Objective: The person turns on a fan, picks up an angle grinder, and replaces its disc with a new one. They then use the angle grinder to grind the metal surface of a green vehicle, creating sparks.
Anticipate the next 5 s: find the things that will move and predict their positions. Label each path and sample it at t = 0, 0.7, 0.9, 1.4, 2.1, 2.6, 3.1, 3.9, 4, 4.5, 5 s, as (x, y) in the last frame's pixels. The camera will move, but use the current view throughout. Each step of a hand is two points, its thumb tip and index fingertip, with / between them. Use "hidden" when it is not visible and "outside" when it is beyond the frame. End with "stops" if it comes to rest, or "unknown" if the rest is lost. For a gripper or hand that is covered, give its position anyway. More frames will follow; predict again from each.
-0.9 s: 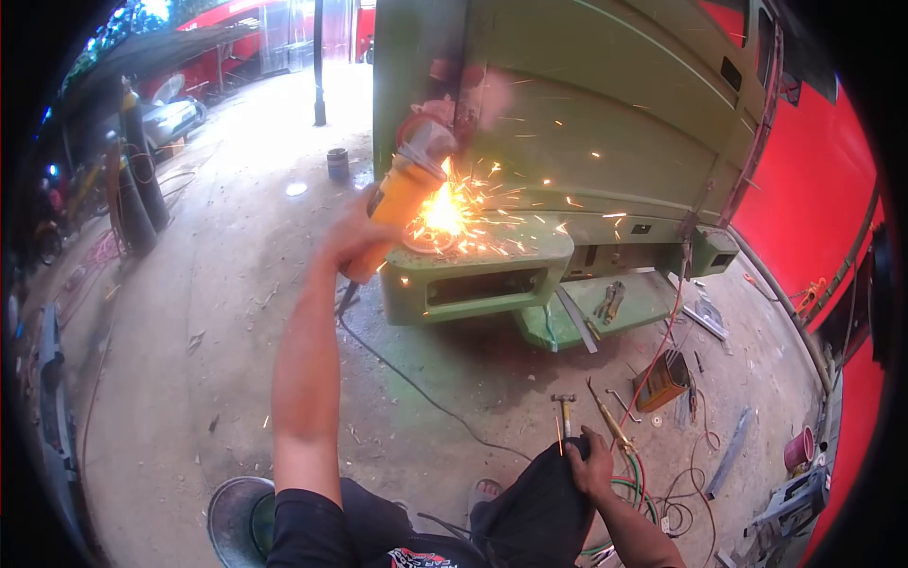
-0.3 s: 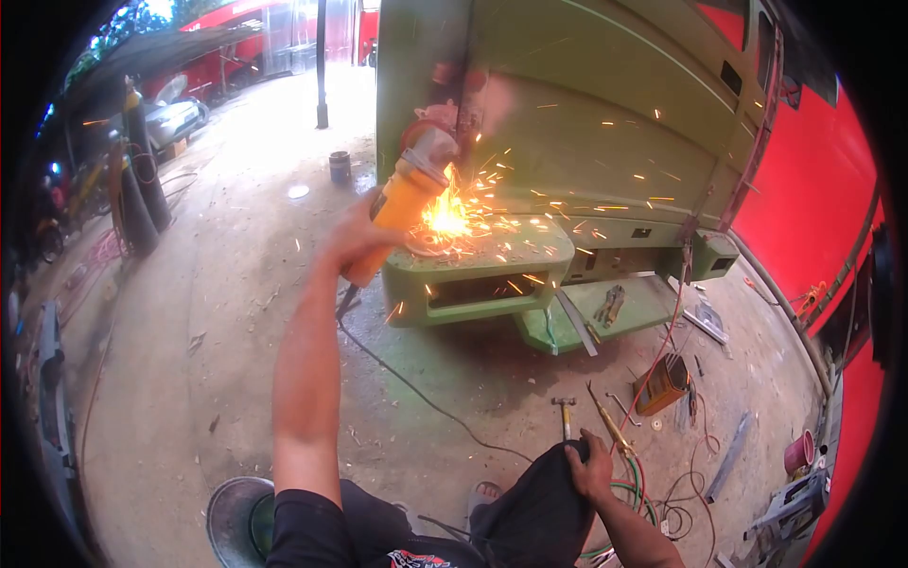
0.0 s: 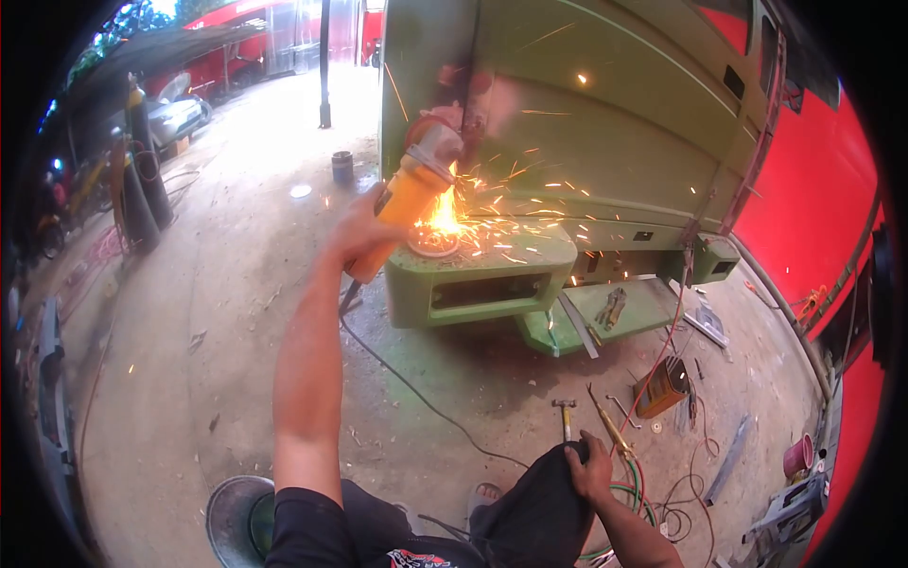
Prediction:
left hand: (415, 232)/(389, 180) (411, 228)/(391, 180) (409, 230)/(391, 181) (412, 236)/(394, 188) (410, 231)/(396, 188) (411, 235)/(397, 193) (413, 233)/(402, 193) (411, 230)/(397, 187) (411, 230)/(396, 185) (411, 235)/(394, 191) (408, 237)/(393, 195)

